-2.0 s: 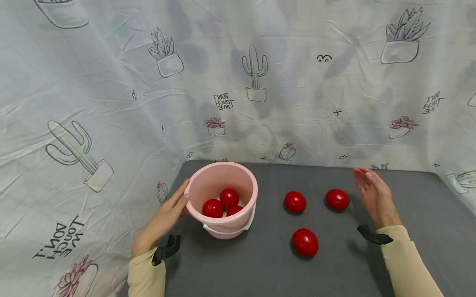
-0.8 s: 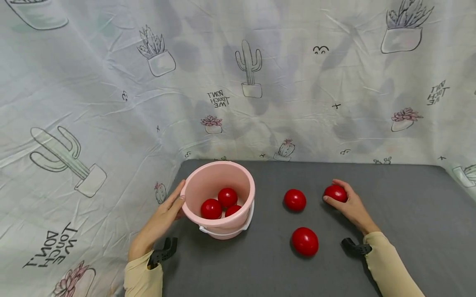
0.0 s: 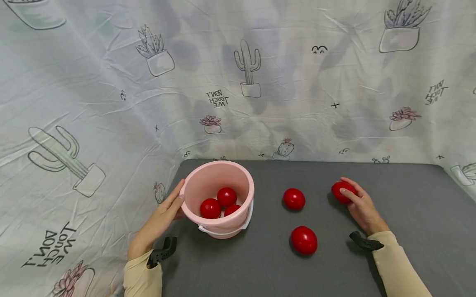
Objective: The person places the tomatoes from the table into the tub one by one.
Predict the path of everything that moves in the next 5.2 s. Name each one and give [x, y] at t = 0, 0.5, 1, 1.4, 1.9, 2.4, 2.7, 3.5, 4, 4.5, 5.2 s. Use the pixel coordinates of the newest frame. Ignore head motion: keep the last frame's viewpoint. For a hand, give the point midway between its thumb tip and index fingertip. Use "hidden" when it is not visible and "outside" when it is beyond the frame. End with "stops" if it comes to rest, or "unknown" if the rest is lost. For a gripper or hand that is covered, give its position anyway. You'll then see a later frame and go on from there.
red tomato: [343, 192] [340, 172] [317, 126] [275, 117] [222, 138] [207, 151] [207, 158] [206, 172] [206, 176] [210, 189] [215, 213]
right hand: [339, 185] [338, 163] [310, 117] [267, 108] [212, 132] [198, 146] [196, 156] [194, 174] [193, 179] [191, 175] [190, 172]

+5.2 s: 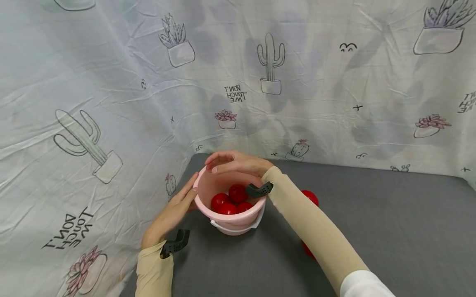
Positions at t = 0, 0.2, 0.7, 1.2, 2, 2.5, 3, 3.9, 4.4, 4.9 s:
red tomato: [307, 250] [307, 250] [307, 250] [307, 250] [320, 246] [330, 239] [332, 237] [329, 235] [325, 187] [302, 143]
right hand: [206, 168] [209, 158] [273, 156] [322, 216] [304, 241] [314, 233] [318, 230] [319, 226] [315, 178] [289, 132]

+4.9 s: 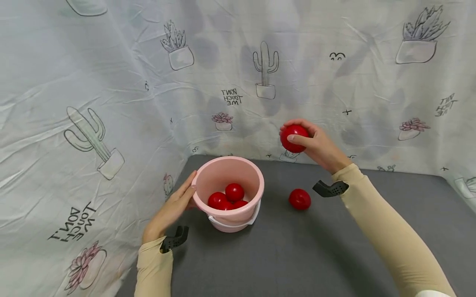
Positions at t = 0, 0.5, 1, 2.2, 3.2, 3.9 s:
red tomato: [295, 139] [254, 135] [228, 140] [218, 175] [224, 189] [224, 189]
right hand: [283, 130] [240, 132] [215, 135] [204, 179] [202, 174] [263, 146]

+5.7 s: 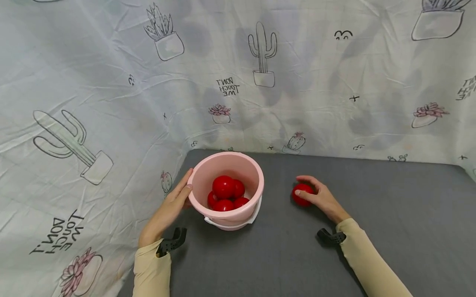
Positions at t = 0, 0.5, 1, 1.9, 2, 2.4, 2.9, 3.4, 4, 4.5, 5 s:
red tomato: [303, 195] [303, 195] [302, 194] [305, 182] [308, 176] [316, 148] [299, 120] [247, 117] [207, 151] [202, 163] [209, 169]
right hand: [296, 186] [293, 190] [292, 192] [298, 175] [299, 168] [308, 137] [289, 108] [237, 109] [196, 149] [192, 163] [196, 170]

